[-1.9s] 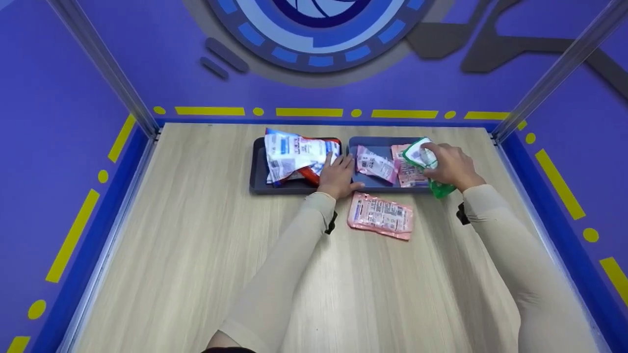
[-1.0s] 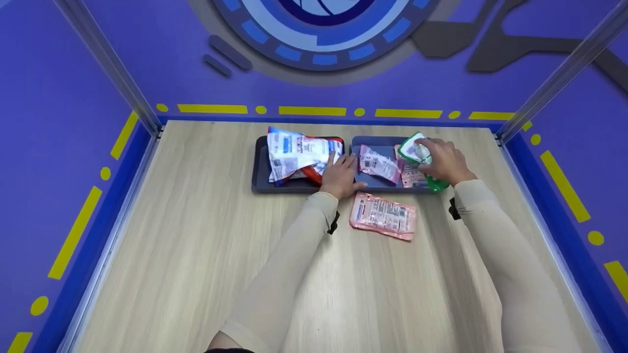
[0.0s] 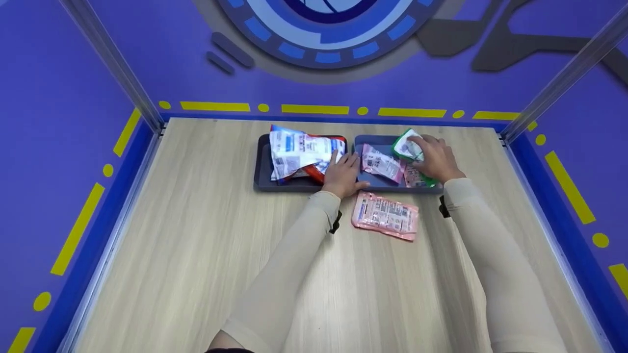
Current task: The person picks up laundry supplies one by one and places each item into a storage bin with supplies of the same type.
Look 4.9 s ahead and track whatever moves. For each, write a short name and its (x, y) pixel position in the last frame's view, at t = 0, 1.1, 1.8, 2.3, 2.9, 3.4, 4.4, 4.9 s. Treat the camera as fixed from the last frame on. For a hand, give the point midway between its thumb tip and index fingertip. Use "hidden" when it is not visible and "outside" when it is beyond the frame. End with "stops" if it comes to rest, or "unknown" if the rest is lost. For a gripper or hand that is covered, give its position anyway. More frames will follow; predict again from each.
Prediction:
right hand: (412, 156) (406, 158) (407, 159) (406, 159) (407, 159) (408, 160) (404, 170) (401, 182)

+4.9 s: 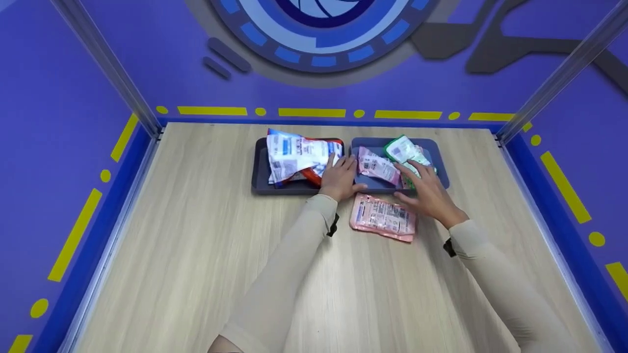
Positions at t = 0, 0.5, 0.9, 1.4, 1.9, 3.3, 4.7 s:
right hand: (398, 184) (392, 196) (390, 204) (386, 212) (384, 217) (378, 223) (376, 224)

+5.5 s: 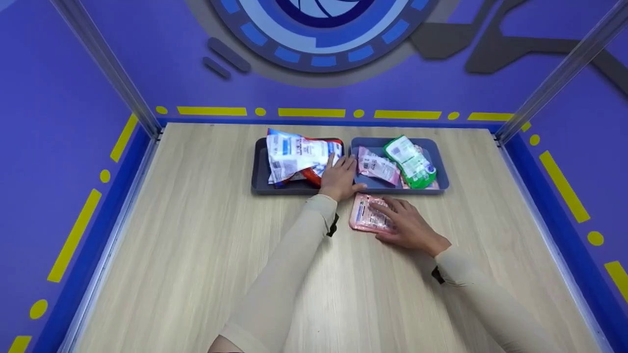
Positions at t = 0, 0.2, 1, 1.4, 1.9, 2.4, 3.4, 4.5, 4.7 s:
flat salmon-pink detergent pouch: (383, 217) (383, 217) (382, 216) (383, 216) (384, 217) (387, 220) (392, 221) (394, 215) (395, 212)
right hand: (377, 223) (377, 223) (377, 222) (377, 221) (379, 222) (382, 224) (389, 226) (394, 222) (395, 219)

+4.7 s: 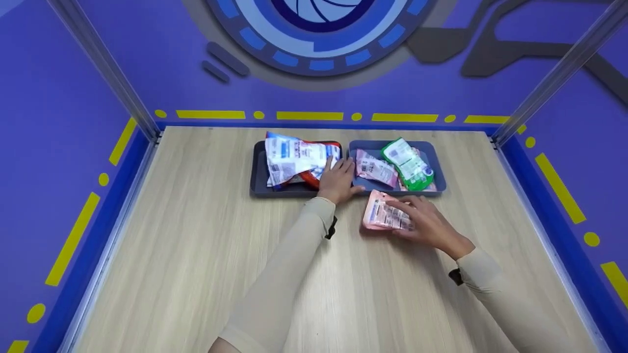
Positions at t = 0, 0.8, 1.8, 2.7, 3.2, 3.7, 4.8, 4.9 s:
flat salmon-pink detergent pouch: (394, 214) (395, 202) (393, 179) (391, 164) (386, 161) stops
right hand: (393, 221) (397, 210) (395, 190) (393, 175) (390, 170) stops

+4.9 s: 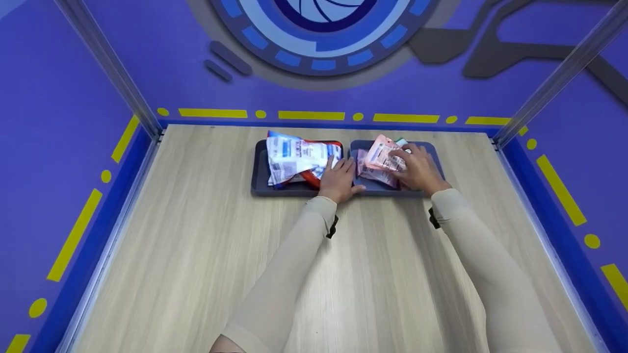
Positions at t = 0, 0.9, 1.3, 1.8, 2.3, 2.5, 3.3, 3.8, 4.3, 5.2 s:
right hand: (392, 167) (390, 169) (390, 169) (389, 170) (389, 171) (389, 171) (388, 171) (390, 168) (394, 173) (408, 196)

